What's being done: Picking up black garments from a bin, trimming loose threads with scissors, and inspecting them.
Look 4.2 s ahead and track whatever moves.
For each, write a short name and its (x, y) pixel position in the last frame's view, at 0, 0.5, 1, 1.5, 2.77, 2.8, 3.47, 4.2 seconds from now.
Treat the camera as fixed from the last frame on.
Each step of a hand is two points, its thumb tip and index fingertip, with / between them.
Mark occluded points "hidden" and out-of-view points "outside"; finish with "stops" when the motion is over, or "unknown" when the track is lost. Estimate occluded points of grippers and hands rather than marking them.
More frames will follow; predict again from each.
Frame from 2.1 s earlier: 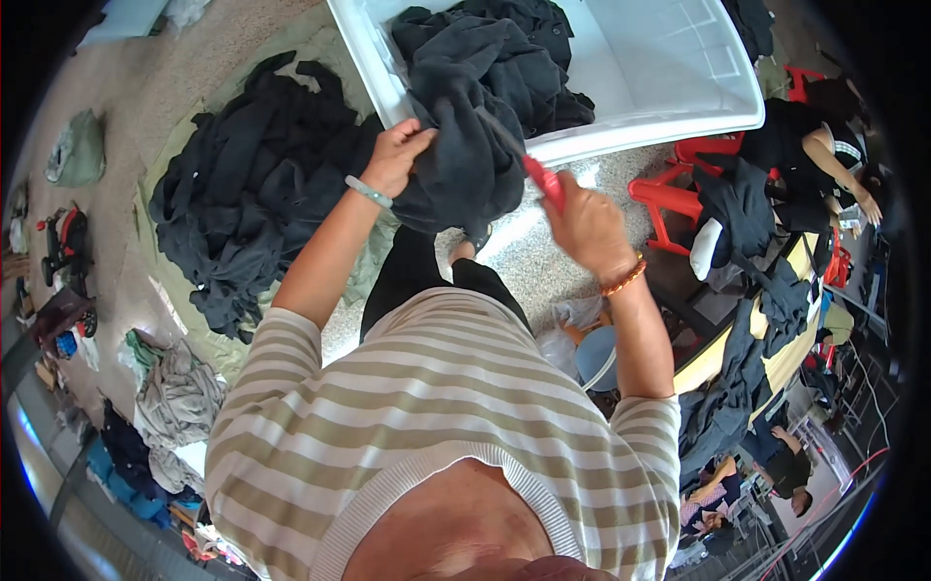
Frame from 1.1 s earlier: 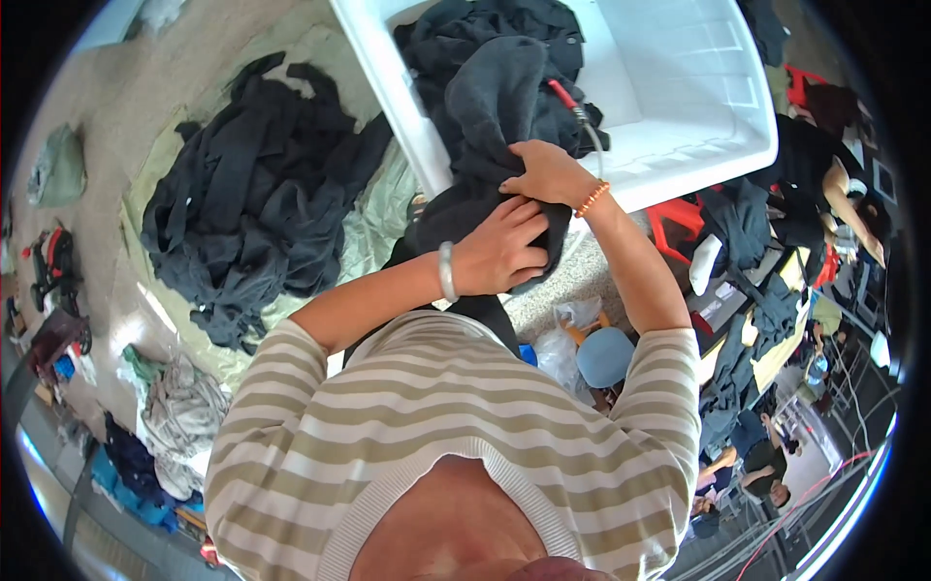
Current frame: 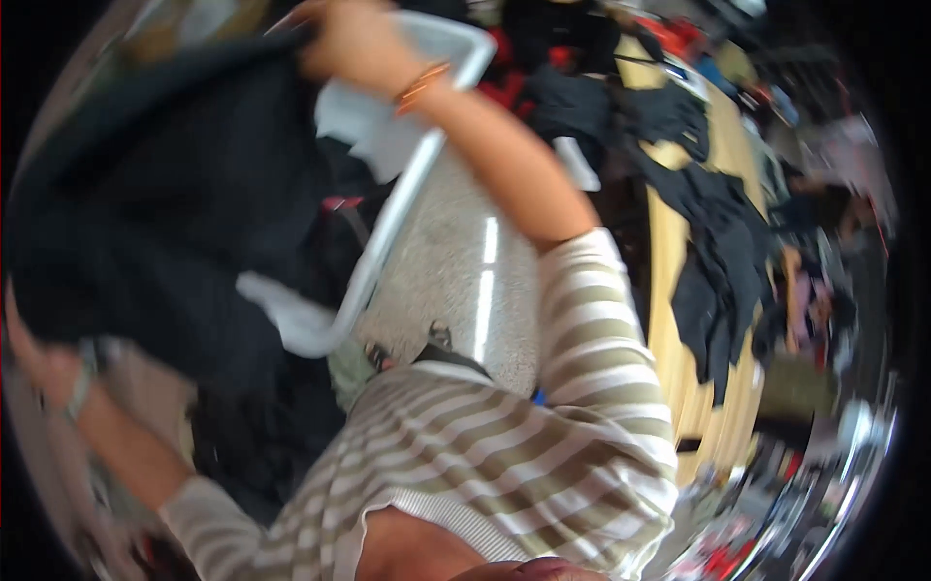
black buttoned garment: (175, 211) (194, 257) (265, 332) (258, 329) (262, 307) (267, 299) (312, 299) (300, 304)
right hand: (315, 41)/(309, 18) (211, 58)/(185, 61) (330, 318)/(315, 298) (337, 315)/(320, 310) (309, 299)/(302, 296) (312, 299)/(304, 296) (306, 312)/(302, 305) (295, 296)/(294, 287)

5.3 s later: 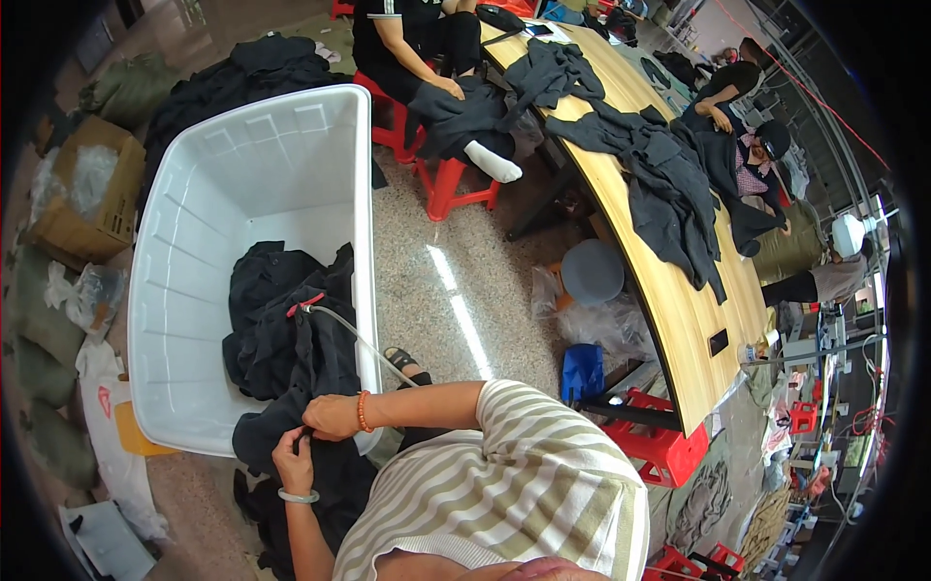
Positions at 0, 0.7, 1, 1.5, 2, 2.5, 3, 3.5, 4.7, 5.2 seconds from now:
black buttoned garment: (298, 421) (290, 421) (305, 440) (305, 425) (307, 417) (303, 427) (305, 433) (308, 418) (293, 425) (290, 431)
left hand: (304, 437)/(304, 430) (307, 455)/(305, 449) (316, 508)/(310, 506) (334, 423)/(326, 415) (329, 423)/(330, 421) (330, 440)/(324, 428) (320, 452)/(320, 446) (312, 450)/(309, 441) (337, 442)/(334, 435) (325, 450)/(325, 447)
right hand: (322, 435)/(319, 425) (329, 450)/(321, 443) (347, 444)/(345, 440) (352, 437)/(347, 435) (336, 430)/(334, 425) (336, 430)/(331, 424) (335, 443)/(328, 441) (358, 442)/(356, 439) (345, 437)/(345, 428) (346, 451)/(343, 444)

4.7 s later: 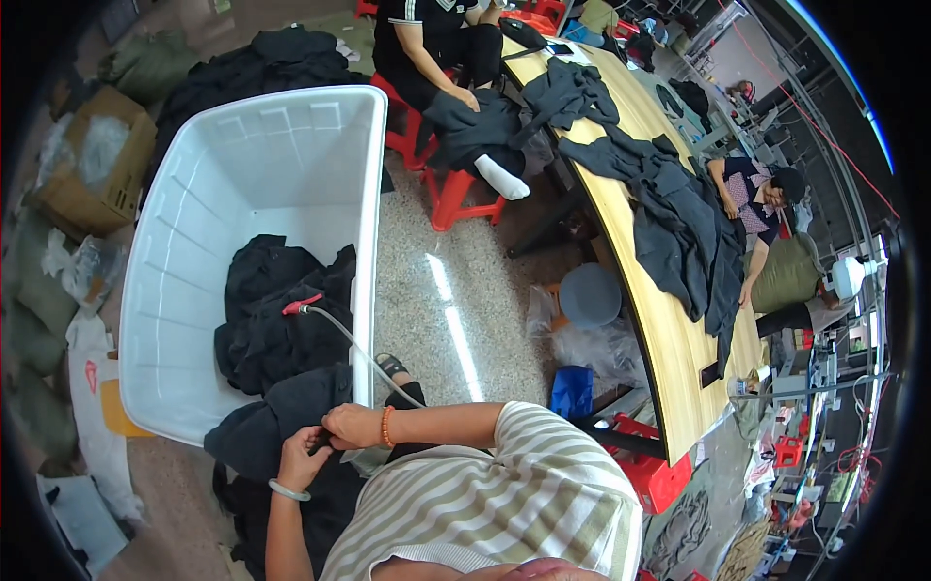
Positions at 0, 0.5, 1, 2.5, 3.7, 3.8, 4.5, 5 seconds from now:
black buttoned garment: (284, 421) (280, 427) (303, 419) (284, 420) (295, 420) (285, 445) (291, 549) hidden
black buttoned garment: hidden hidden hidden hidden hidden hidden (278, 379) (291, 330)
left hand: (327, 442)/(325, 435) (314, 449)/(315, 447) (311, 455)/(306, 449) (345, 407)/(348, 406) (307, 471)/(299, 457) (293, 503)/(283, 493) (261, 571)/(236, 575) (285, 333)/(258, 322)
right hand: (335, 438)/(337, 429) (336, 452)/(333, 445) (377, 429)/(379, 427) (361, 418)/(358, 406) (349, 387)/(348, 384) (347, 379)/(344, 375) (333, 366)/(328, 362) (338, 321)/(328, 300)

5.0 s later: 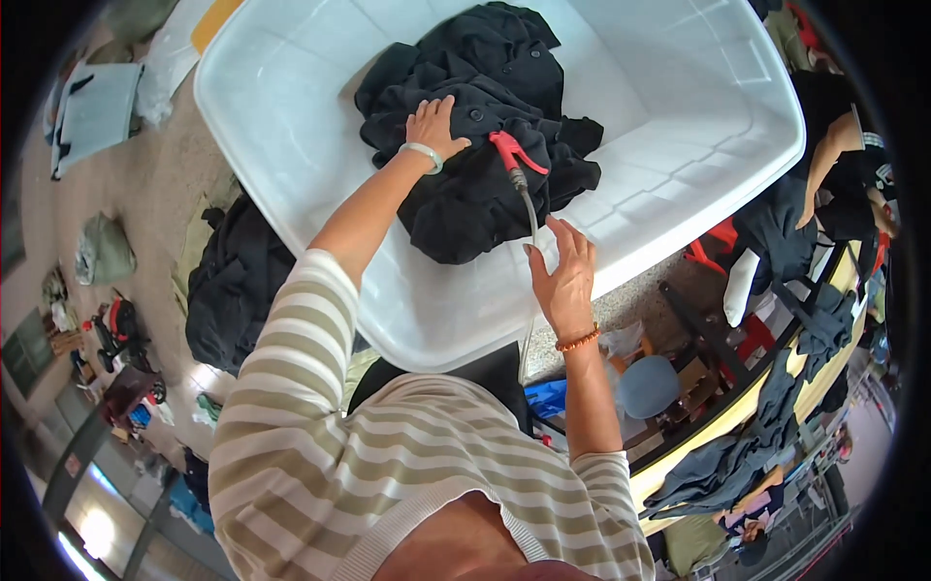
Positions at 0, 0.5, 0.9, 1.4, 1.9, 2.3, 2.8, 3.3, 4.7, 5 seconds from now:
red air blow gun: (509, 150) (500, 143) (614, 188) (592, 254) (424, 300) (314, 349) (513, 266) (519, 423) (433, 398) (455, 382)
black buttoned garment: (473, 153) (454, 175) (470, 183) (474, 190) (312, 451) (241, 524) (345, 416) (380, 329) (391, 387) (386, 394)
left hand: (463, 141)/(448, 100) (408, 178)/(398, 167) (464, 235)/(447, 194) (446, 245)/(450, 233) (302, 495)/(282, 476) outside/(190, 580) (320, 444)/(307, 412) (404, 353)/(380, 334) (435, 422)/(432, 402) (422, 401)/(425, 387)
right hand: (536, 246)/(554, 219) (503, 184)/(506, 181) (589, 261)/(591, 255) (570, 283)/(568, 288) (422, 358)/(428, 304) (342, 392)/(333, 356) (486, 332)/(505, 300) (513, 433)/(529, 424) (432, 421)/(453, 410) (433, 414)/(442, 402)

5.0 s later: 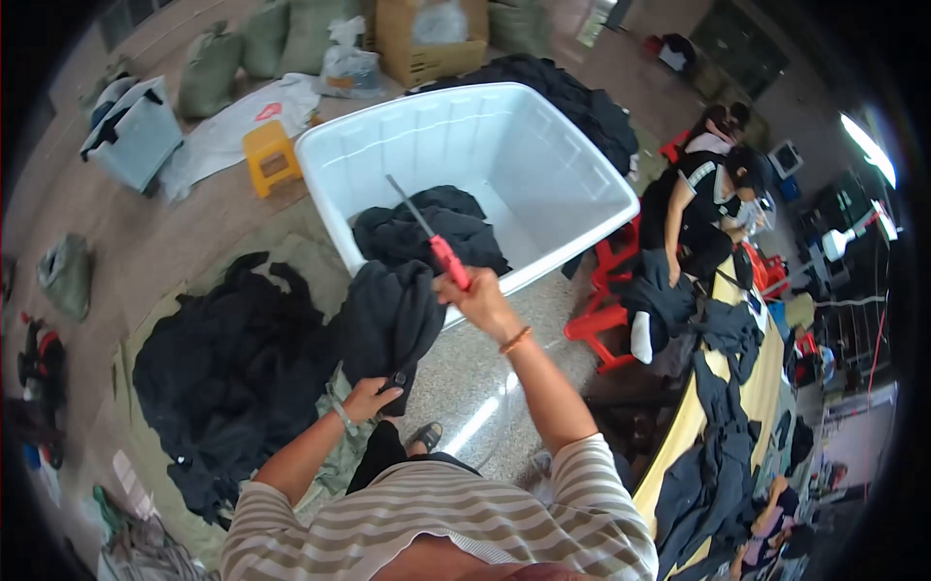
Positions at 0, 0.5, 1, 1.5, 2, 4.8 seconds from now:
red air blow gun: (449, 261) (469, 336) (475, 364) (457, 391) (454, 391) (656, 236)
black buttoned garment: (386, 320) (386, 295) (379, 291) (372, 293) (373, 293) (410, 184)
left hand: (397, 389)/(397, 386) (373, 287)/(379, 270) (368, 287)/(345, 268) (360, 322)/(357, 320) (352, 324)/(364, 319) unknown
right hand: (434, 289)/(437, 295) (472, 349)/(480, 335) (478, 377)/(487, 368) (464, 402)/(473, 389) (463, 405)/(470, 391) (623, 239)/(625, 249)

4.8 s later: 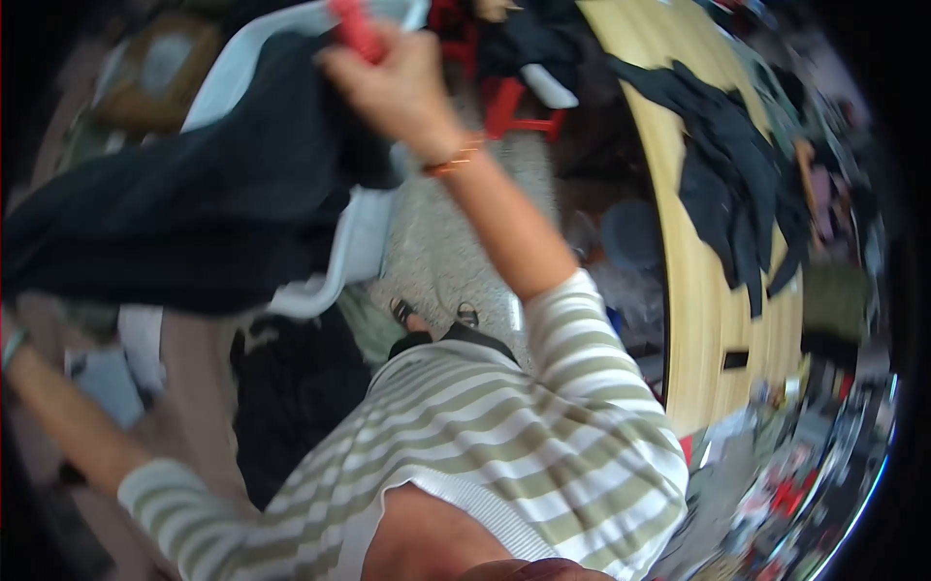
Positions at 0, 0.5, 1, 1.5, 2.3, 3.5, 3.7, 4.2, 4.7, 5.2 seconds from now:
red air blow gun: (356, 26) (277, 288) (345, 252) (402, 290) (359, 299) (598, 103) (550, 127) (447, 94) (346, 133) (348, 134)
black buttoned garment: (218, 203) (307, 267) (298, 291) (310, 291) (283, 303) (631, 38) stops
black buttoned garment: hidden hidden hidden hidden (318, 182) (318, 182) (335, 173) (341, 195) (342, 196) (336, 201)
right hand: (321, 71)/(344, 70) (294, 301)/(297, 288) (356, 260)/(362, 247) (411, 294)/(410, 276) (372, 297)/(380, 289) (600, 112)/(607, 124) (545, 136)/(557, 149) (442, 100)/(446, 93) (352, 133)/(350, 130) (354, 136)/(360, 129)

